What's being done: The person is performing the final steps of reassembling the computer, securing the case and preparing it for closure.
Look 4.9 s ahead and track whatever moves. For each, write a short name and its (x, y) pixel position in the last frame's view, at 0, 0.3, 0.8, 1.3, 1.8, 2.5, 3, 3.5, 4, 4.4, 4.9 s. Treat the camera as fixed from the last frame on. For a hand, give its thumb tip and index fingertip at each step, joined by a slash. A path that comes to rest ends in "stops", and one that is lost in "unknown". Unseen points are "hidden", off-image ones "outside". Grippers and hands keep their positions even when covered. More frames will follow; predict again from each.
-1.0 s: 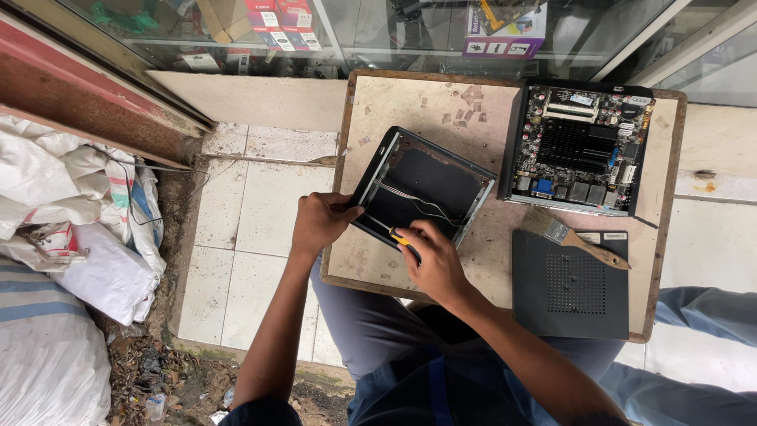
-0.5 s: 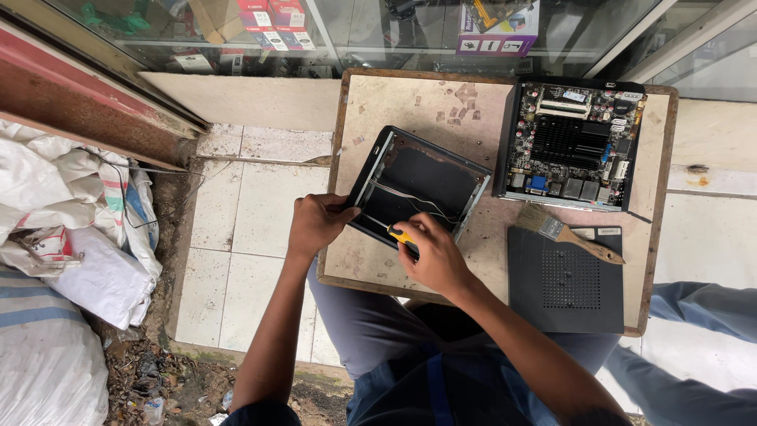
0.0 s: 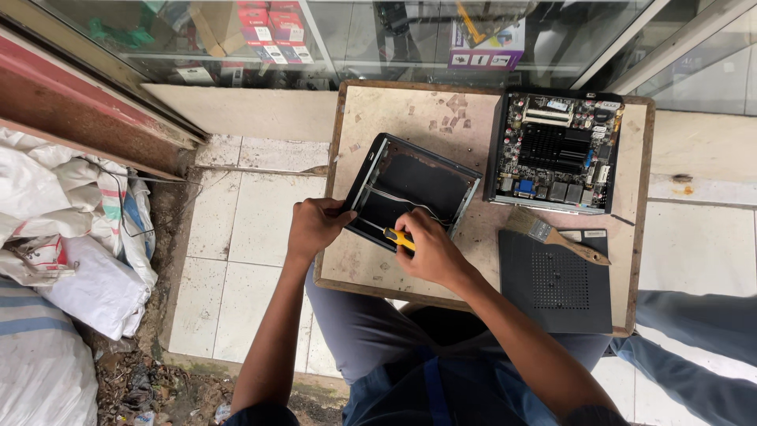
right hand: (398, 246)/(397, 228) (391, 233)/(397, 233) (400, 223)/(406, 231) (397, 238)/(399, 230) (392, 237)/(398, 235) (391, 243)/(393, 225) (397, 234)/(398, 219) (399, 235)/(398, 224) (391, 234)/(394, 220) (393, 236)/(393, 224) (397, 235)/(393, 224)

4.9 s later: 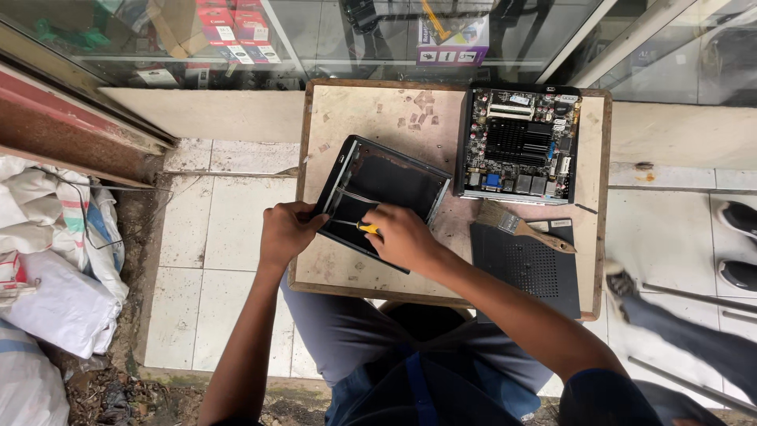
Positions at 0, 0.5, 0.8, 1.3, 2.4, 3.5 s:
left hand: (324, 216)/(314, 208) (325, 217)/(314, 208) (321, 218)/(314, 208) (339, 200)/(318, 204) (343, 201)/(321, 204) (336, 196)/(318, 203)

